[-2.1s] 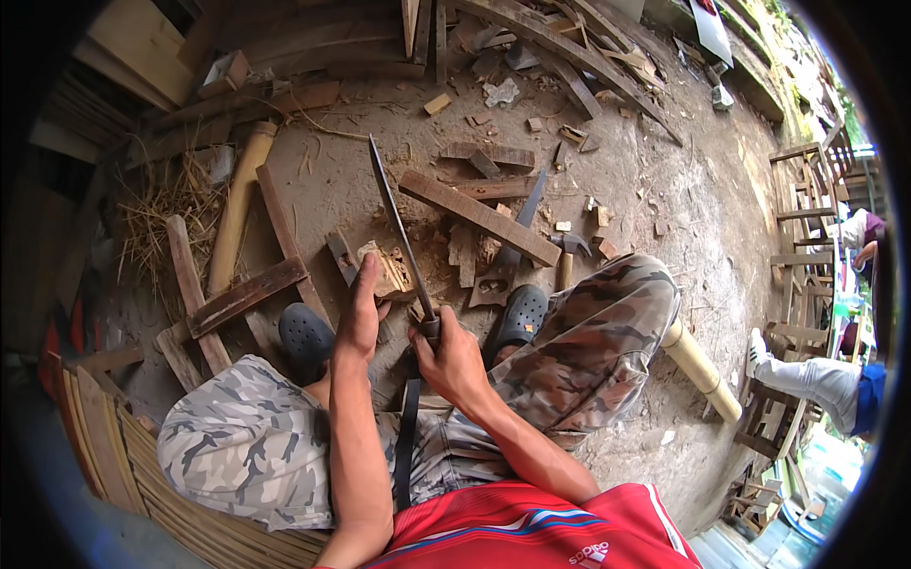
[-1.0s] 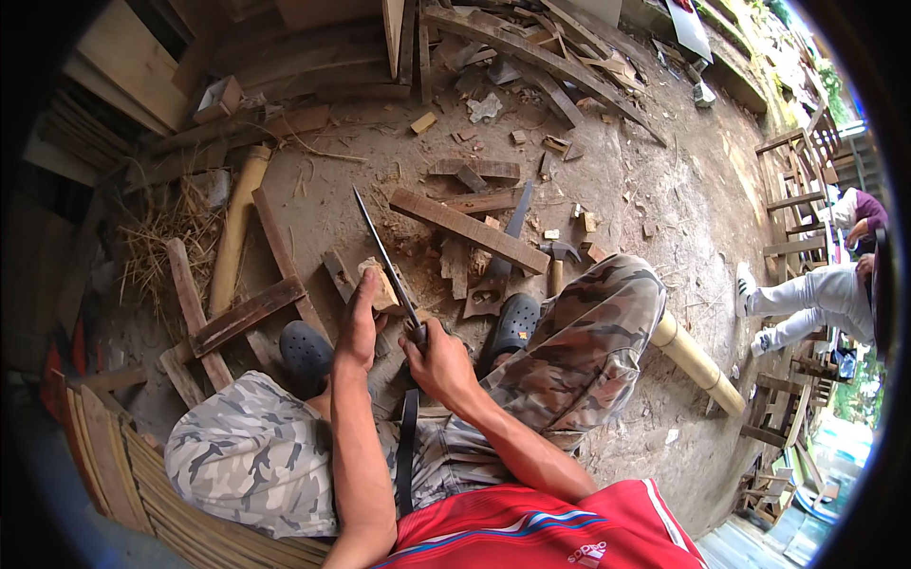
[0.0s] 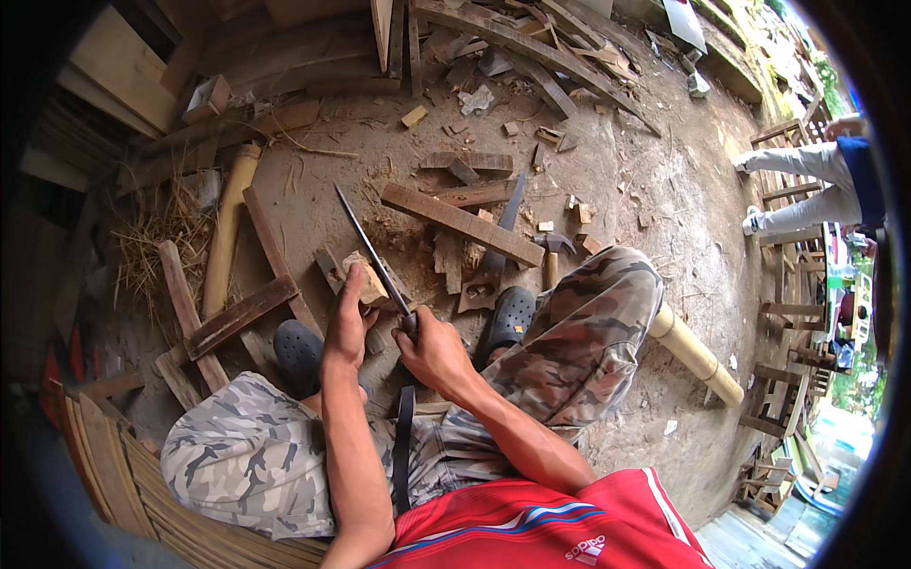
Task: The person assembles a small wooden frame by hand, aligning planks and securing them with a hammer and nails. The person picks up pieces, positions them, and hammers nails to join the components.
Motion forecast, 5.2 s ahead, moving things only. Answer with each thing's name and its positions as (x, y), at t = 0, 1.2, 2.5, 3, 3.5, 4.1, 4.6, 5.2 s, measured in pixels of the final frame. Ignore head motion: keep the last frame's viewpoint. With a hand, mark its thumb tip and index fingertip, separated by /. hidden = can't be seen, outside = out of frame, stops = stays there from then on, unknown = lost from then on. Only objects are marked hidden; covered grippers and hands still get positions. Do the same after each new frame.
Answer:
machete with a long dark blade: (380, 266) (383, 242) (400, 211) (411, 195) (376, 198) (377, 201) (445, 205) (417, 258)
short wooden rail with tenon ends: (370, 282) (372, 281) (368, 273) (352, 247) (335, 266) (349, 251) (350, 258) (352, 269)
left hand: (350, 269)/(364, 264) (344, 267)/(363, 262) (325, 237)/(343, 242) (341, 220)/(320, 217) (309, 254)/(305, 255) (317, 227)/(306, 217) (316, 243)/(302, 243) (329, 273)/(335, 265)
right hand: (401, 334)/(419, 326) (395, 324)/(416, 323) (412, 289)/(435, 283) (427, 254)/(449, 246) (399, 253)/(421, 242) (404, 263)/(430, 250) (454, 259)/(480, 253) (459, 322)/(479, 311)

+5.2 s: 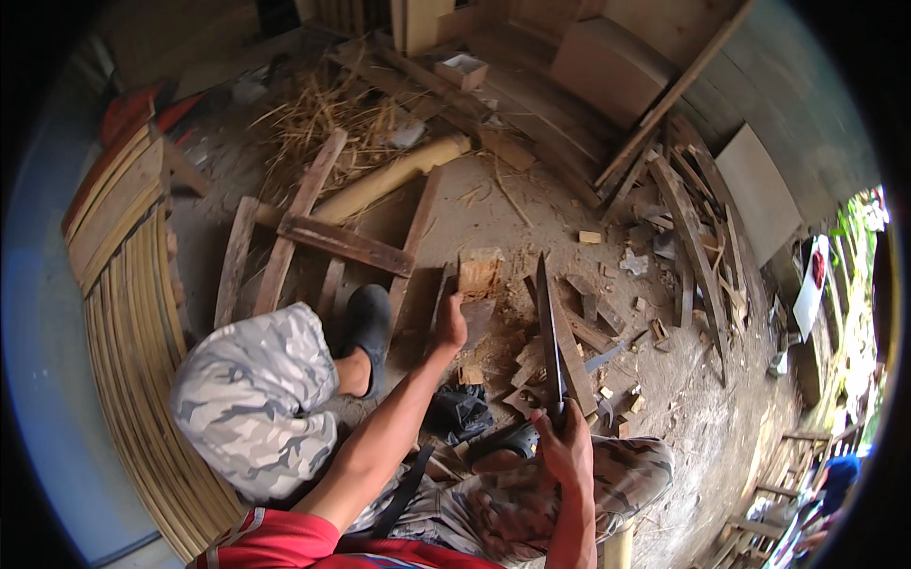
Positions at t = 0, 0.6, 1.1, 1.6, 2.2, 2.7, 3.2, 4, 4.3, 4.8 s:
machete with a long dark blade: (551, 349) (521, 338) (514, 297) (511, 285) (515, 308) (498, 327) (502, 341) (491, 352) stops
short wooden rail with tenon ends: (477, 306) (456, 307) (453, 320) (451, 344) (425, 328) (398, 335) (399, 343) (421, 347) (434, 343) (443, 341)
left hand: (461, 293)/(465, 290) (449, 288)/(441, 284) (440, 308)/(432, 296) (451, 347)/(445, 331) (409, 330)/(408, 322) (363, 330)/(371, 328) (353, 334)/(355, 350) (349, 344)/(361, 350) (353, 341)/(374, 343) (379, 341)/(406, 349)
right hand: (538, 413)/(551, 416) (520, 394)/(537, 395) (514, 351)/(534, 343) (515, 335)/(530, 321) (522, 352)/(542, 329) (505, 363)/(519, 346) (501, 377)/(511, 374) (521, 360)/(523, 366) (522, 333)/(520, 334) (516, 320)/(526, 326)

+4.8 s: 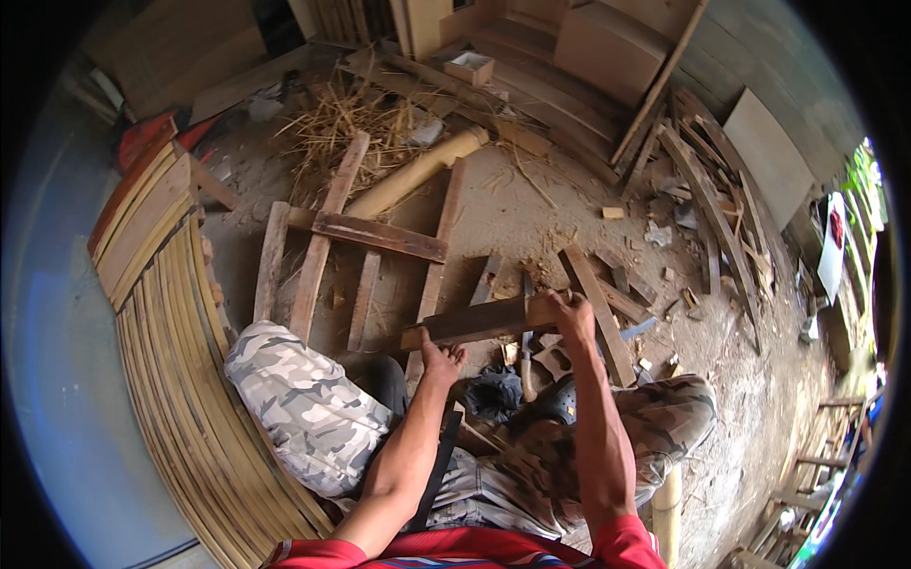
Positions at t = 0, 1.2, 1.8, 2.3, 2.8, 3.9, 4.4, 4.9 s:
short wooden rail with tenon ends: (481, 321) (565, 260) (572, 264) (561, 255) (575, 245) (555, 283) (546, 285) (539, 285)
large H-shaped wooden frame: (380, 238) (380, 238) (384, 241) (392, 232) (448, 222) (453, 218) (453, 218) (452, 228)
left hand: (418, 328)/(445, 336) (331, 300)/(306, 295) (331, 294)/(306, 294) (320, 259)/(319, 265) (419, 264)/(399, 270) (426, 273)/(372, 263) (437, 273)/(388, 270) (460, 272)/(418, 273)
right hand: (549, 292)/(560, 298) (606, 255)/(612, 251) (625, 263)/(635, 257) (602, 247)/(612, 236) (611, 239)/(615, 240) (578, 348)/(580, 356) (577, 337)/(582, 336) (488, 282)/(493, 287)

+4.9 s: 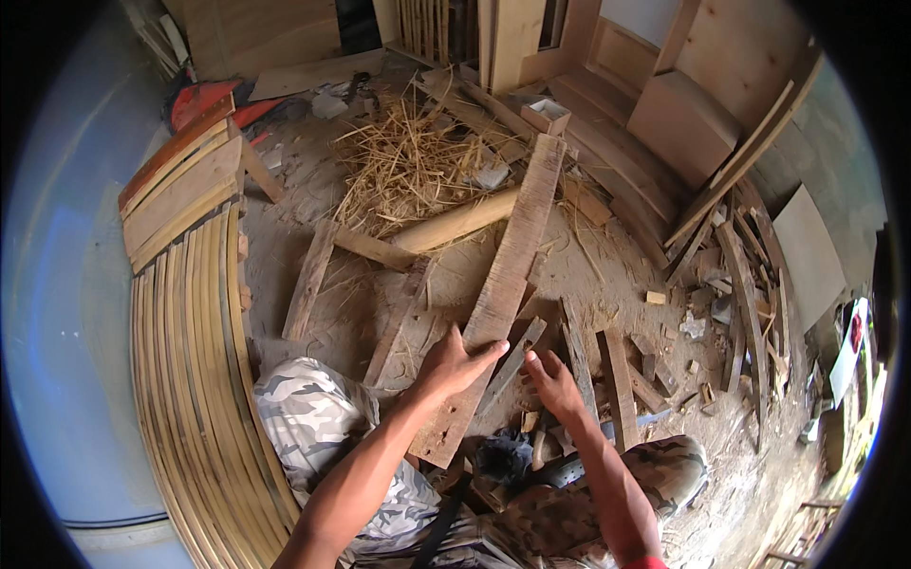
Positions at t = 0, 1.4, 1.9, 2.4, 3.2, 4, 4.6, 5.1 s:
large H-shaped wooden frame: (505, 292) (532, 310) (522, 310) (518, 297) (505, 283) (509, 292) (507, 287) (493, 292)
small U-shaped wooden frame: (310, 279) (320, 271) (320, 264) (381, 292) (424, 293) (408, 309) (412, 312) (422, 312)
left hand: (508, 345)/(461, 330) (319, 308)/(298, 300) (318, 279)/(302, 278) (395, 301)/(375, 307) (426, 282)/(415, 286) (412, 300)/(396, 317) (419, 302)/(402, 311) (428, 299)/(415, 299)
right hand: (530, 356)/(531, 358) (504, 360)/(558, 344) (492, 347)/(544, 330) (483, 341)/(533, 322) (467, 341)/(523, 313) (474, 343)/(526, 313) (475, 334)/(522, 302) (465, 340)/(513, 310)

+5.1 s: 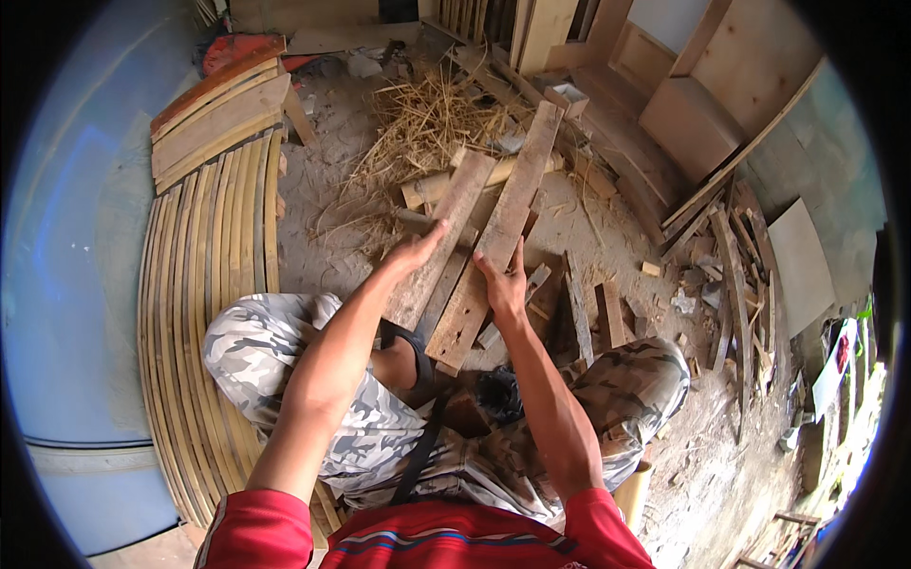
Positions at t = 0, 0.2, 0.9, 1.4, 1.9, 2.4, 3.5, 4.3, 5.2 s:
large H-shaped wooden frame: (505, 230) (501, 236) (504, 231) (495, 232) (488, 235) (491, 231) (494, 234) (490, 232) (537, 240)
small U-shaped wooden frame: (443, 235) (427, 236) (430, 245) (429, 255) (433, 258) (442, 253) (443, 253) (440, 252) (415, 234)
left hand: (451, 222)/(433, 230) (432, 218)/(415, 225) (435, 222)/(427, 233) (433, 238)/(420, 249) (437, 238)/(427, 247) (451, 231)/(438, 237) (462, 265)/(449, 264) (455, 266)/(444, 269) (434, 233)/(419, 235)
right hand: (483, 254)/(524, 241) (478, 255)/(518, 240) (483, 246)/(521, 234) (474, 247)/(516, 232) (467, 252)/(509, 234) (466, 254)/(510, 232) (466, 269)/(508, 243) (459, 271)/(508, 243) (548, 237)/(559, 232)

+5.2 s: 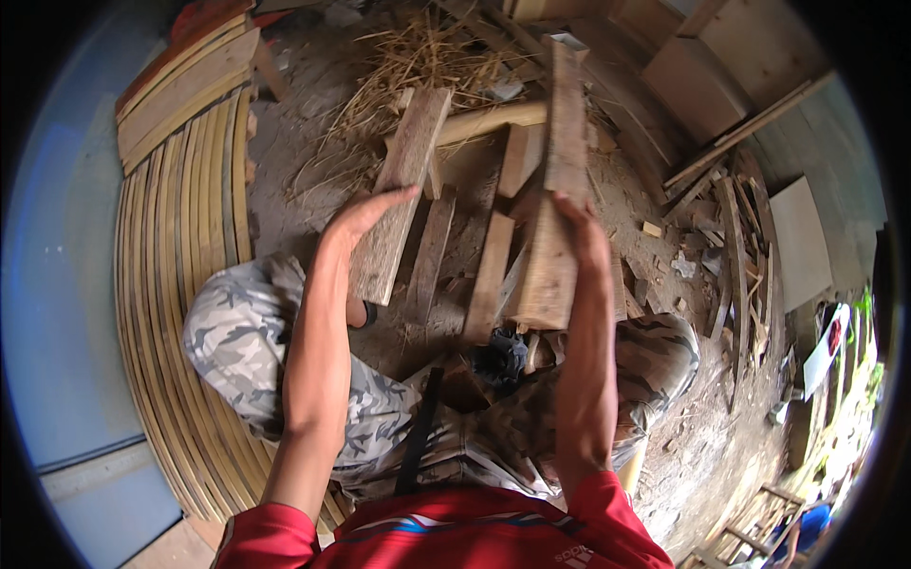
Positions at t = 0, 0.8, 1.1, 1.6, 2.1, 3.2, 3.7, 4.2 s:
large H-shaped wooden frame: (541, 199) (534, 200) (525, 195) (521, 197) (504, 202) (533, 212) (514, 203) (513, 206)
small U-shaped wooden frame: (403, 192) (394, 182) (412, 187) (399, 188) (408, 191) (470, 223) (460, 223) (465, 228)
left hand: (425, 192)/(408, 192) (416, 186)/(397, 185) (428, 198)/(408, 196) (420, 194)/(399, 198) (429, 192)/(412, 194) (487, 230)/(470, 235) (481, 238)/(469, 242) (488, 257)/(471, 250)
right hand: (555, 197)/(564, 190) (547, 202)/(557, 187) (514, 213)/(540, 190) (525, 211)/(549, 195) (497, 223)/(524, 202) (522, 237)/(545, 217) (498, 241)/(528, 219) (505, 235)/(530, 216)

